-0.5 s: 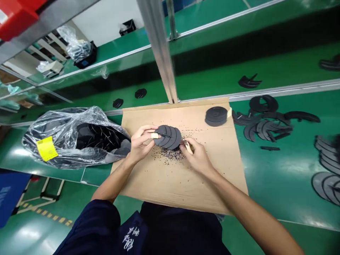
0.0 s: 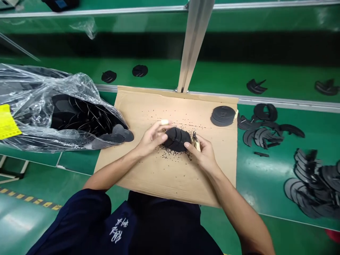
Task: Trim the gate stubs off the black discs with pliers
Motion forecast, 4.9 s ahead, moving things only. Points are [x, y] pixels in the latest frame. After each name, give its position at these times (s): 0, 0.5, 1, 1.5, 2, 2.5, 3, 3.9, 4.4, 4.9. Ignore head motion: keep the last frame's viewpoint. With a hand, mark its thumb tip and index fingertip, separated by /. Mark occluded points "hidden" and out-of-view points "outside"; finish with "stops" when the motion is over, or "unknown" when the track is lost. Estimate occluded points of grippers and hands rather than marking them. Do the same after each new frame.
small yellow-handled pliers: [196, 142] [184, 147] [184, 149] [187, 149] [189, 146] [183, 148] [181, 149] [183, 150] [183, 144] [184, 144]
stack of black discs: [176, 139] [172, 134] [173, 137] [173, 136] [169, 138] [168, 139] [170, 143] [166, 144] [147, 96] [162, 77]
left hand: [169, 136]/[172, 127] [172, 140]/[168, 136] [173, 143]/[170, 138] [173, 142]/[170, 137] [171, 141]/[167, 132] [171, 142]/[173, 133] [170, 146]/[176, 139] [172, 149]/[174, 140] [149, 89]/[140, 84] [159, 63]/[154, 68]
right hand: [183, 141]/[190, 146] [181, 144]/[180, 144] [179, 146]/[179, 149] [177, 145]/[184, 154] [179, 145]/[182, 144] [180, 146]/[180, 143] [182, 145]/[180, 142] [183, 145]/[179, 146] [186, 144]/[185, 143] [187, 145]/[187, 144]

